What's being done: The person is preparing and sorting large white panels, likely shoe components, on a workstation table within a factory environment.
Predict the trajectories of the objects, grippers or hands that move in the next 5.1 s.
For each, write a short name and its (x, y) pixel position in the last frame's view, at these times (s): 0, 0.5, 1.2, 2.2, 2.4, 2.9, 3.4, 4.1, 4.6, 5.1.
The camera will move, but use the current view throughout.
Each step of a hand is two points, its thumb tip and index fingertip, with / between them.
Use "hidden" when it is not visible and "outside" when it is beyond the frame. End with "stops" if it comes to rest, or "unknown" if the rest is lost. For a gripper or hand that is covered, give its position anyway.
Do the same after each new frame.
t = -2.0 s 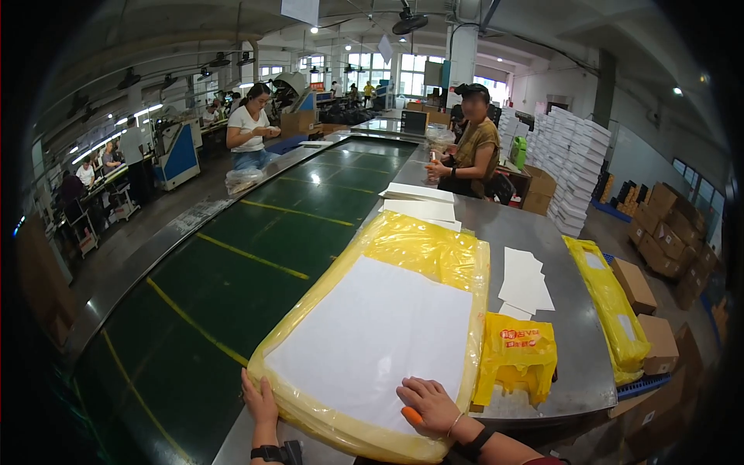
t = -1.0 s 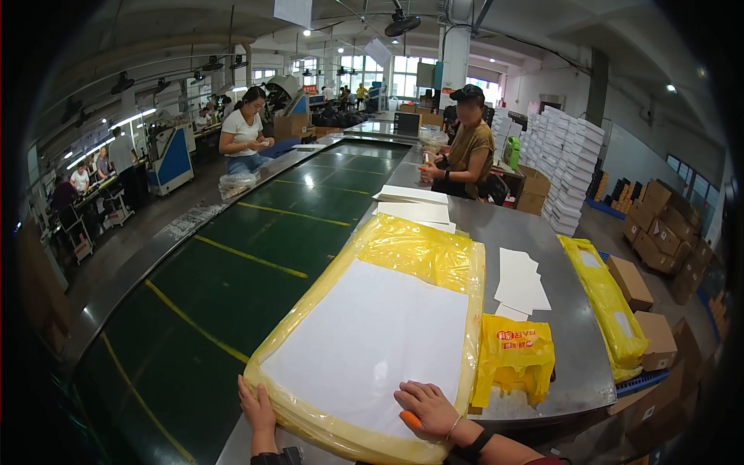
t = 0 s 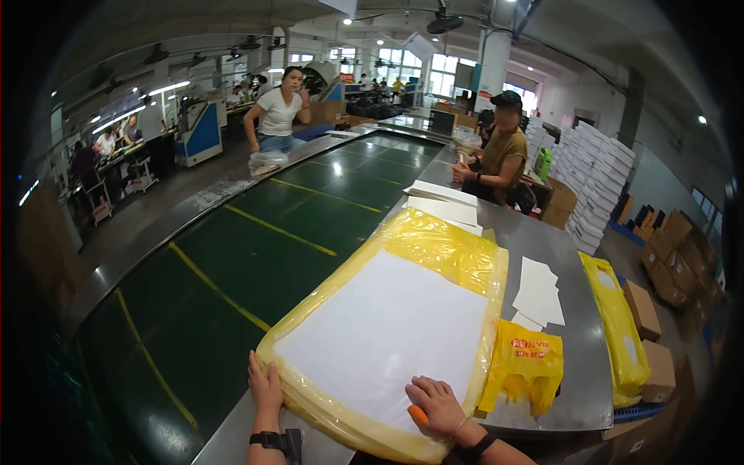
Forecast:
right hand: (412, 408)/(410, 388) (414, 407)/(412, 387) (414, 408)/(412, 387) (412, 410)/(410, 389) (411, 410)/(409, 389) (410, 409)/(409, 388) (410, 409)/(408, 389) (434, 364)/(443, 330) (507, 269)/(533, 229) (513, 259)/(540, 217)

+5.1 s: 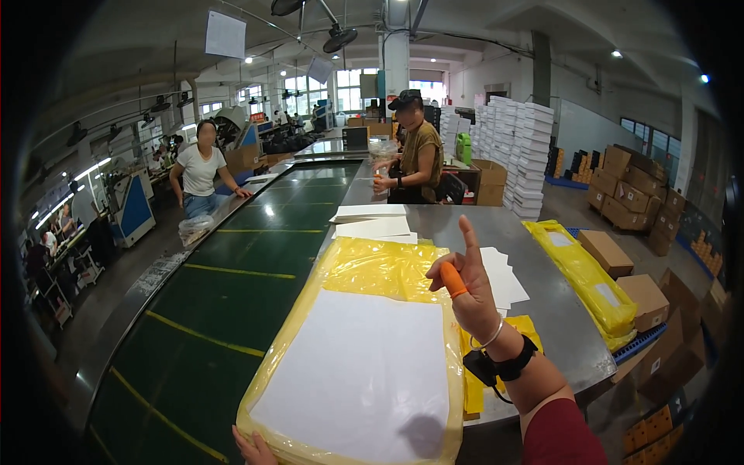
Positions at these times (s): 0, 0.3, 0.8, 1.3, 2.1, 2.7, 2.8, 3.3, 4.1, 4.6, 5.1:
right hand: (444, 270)/(461, 219) (443, 270)/(460, 218) (448, 257)/(452, 229) (376, 428)/(369, 413) (388, 452)/(377, 425) stops

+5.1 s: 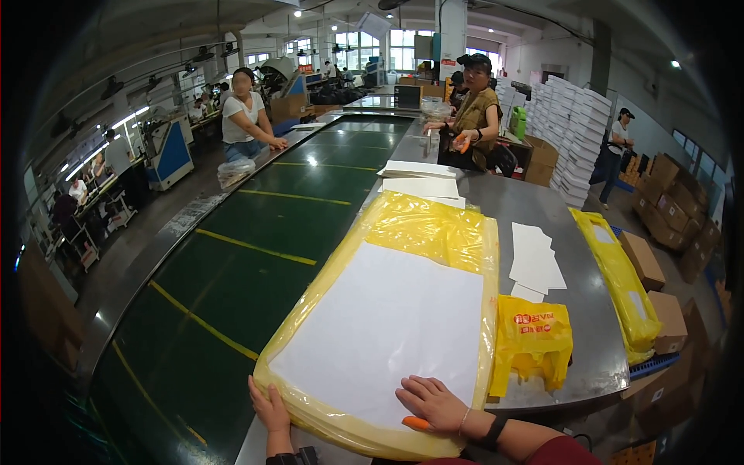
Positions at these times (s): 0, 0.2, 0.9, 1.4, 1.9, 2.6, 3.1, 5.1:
left hand: (271, 386)/(249, 375) (270, 386)/(250, 376) (270, 386)/(250, 376) (271, 385)/(250, 375) (270, 383)/(248, 373) (272, 380)/(251, 371) (270, 381)/(249, 371) (192, 408)/(173, 413)

